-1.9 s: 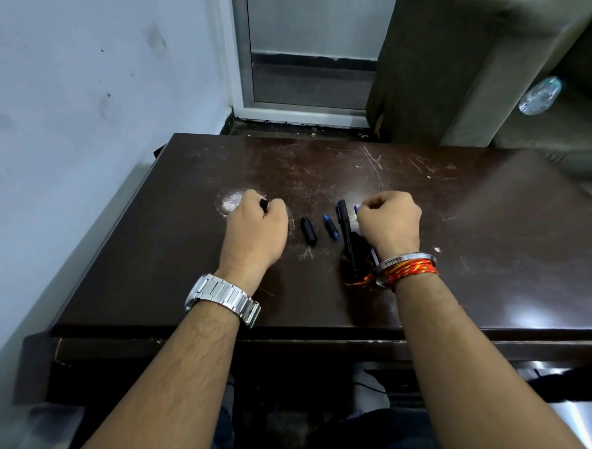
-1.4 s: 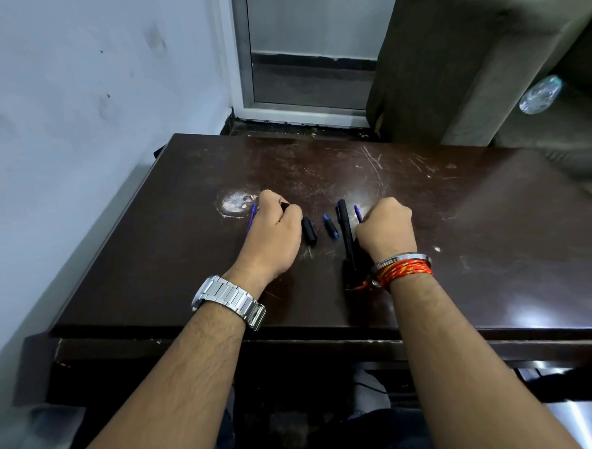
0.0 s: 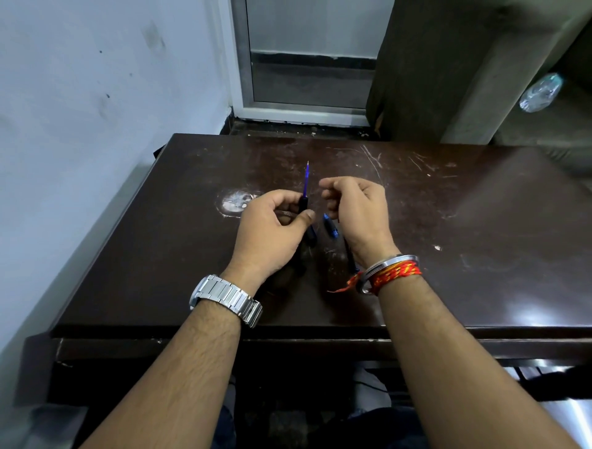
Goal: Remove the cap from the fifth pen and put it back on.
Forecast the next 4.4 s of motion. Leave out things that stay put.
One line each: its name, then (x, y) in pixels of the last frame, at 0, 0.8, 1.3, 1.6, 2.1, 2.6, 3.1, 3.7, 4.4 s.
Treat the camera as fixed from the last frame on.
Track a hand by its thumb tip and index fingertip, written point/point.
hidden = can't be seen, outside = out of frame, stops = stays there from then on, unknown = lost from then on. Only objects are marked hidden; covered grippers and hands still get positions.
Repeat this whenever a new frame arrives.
blue ink refill: (305, 190) (311, 198) (317, 200) (312, 199) hidden hidden hidden hidden hidden
black pen grip with blue tip: (330, 226) (335, 163) (331, 155) (320, 163) (307, 174) stops
left hand: (311, 211)/(310, 200) (317, 219)/(318, 212) (321, 224)/(324, 217) (317, 219)/(322, 212) (308, 210)/(315, 196) (311, 210)/(306, 194) (318, 212)/(303, 198) (310, 211)/(309, 200) (313, 211)/(299, 193)
right hand: (338, 186)/(318, 186) (335, 172)/(333, 162) (332, 165)/(333, 155) (322, 173)/(321, 163) (311, 184)/(303, 173) (299, 190)/(312, 181) (298, 191)/(301, 180) stops

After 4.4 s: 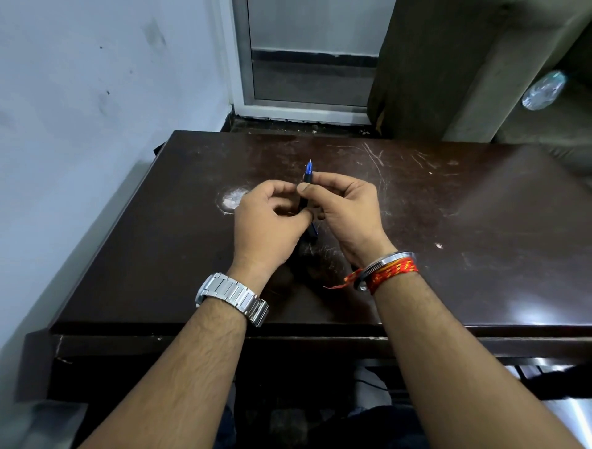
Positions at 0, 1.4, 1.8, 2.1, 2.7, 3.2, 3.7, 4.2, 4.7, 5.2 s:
black pen barrel: (302, 210) (293, 211) (291, 212) (302, 217) (312, 222) (306, 214) (307, 215) (275, 201) (231, 225) (305, 207)
black pen grip with blue tip: (308, 175) (301, 176) (293, 180) (306, 186) (319, 193) hidden hidden hidden hidden hidden
black pen cap with blue clip: (311, 231) (311, 231) (310, 218) (323, 174) (333, 159) (311, 178) (313, 180) (277, 169) (239, 203) (314, 175)
left hand: (313, 208)/(299, 190) (307, 208)/(303, 204) (303, 211)/(298, 204) (310, 218)/(311, 210) (318, 223)/(322, 213) (310, 211)/(321, 206) (308, 214)/(319, 206) (280, 198)/(284, 192) (230, 223)/(234, 223) (310, 218)/(303, 204)
right hand: (300, 188)/(301, 180) (313, 177)/(307, 198) (311, 216)/(316, 221) (328, 177)/(331, 162) (335, 164)/(344, 152) (313, 178)/(307, 152) (313, 178)/(310, 158) (313, 184)/(311, 163) (315, 192)/(314, 184) (300, 195)/(302, 209)

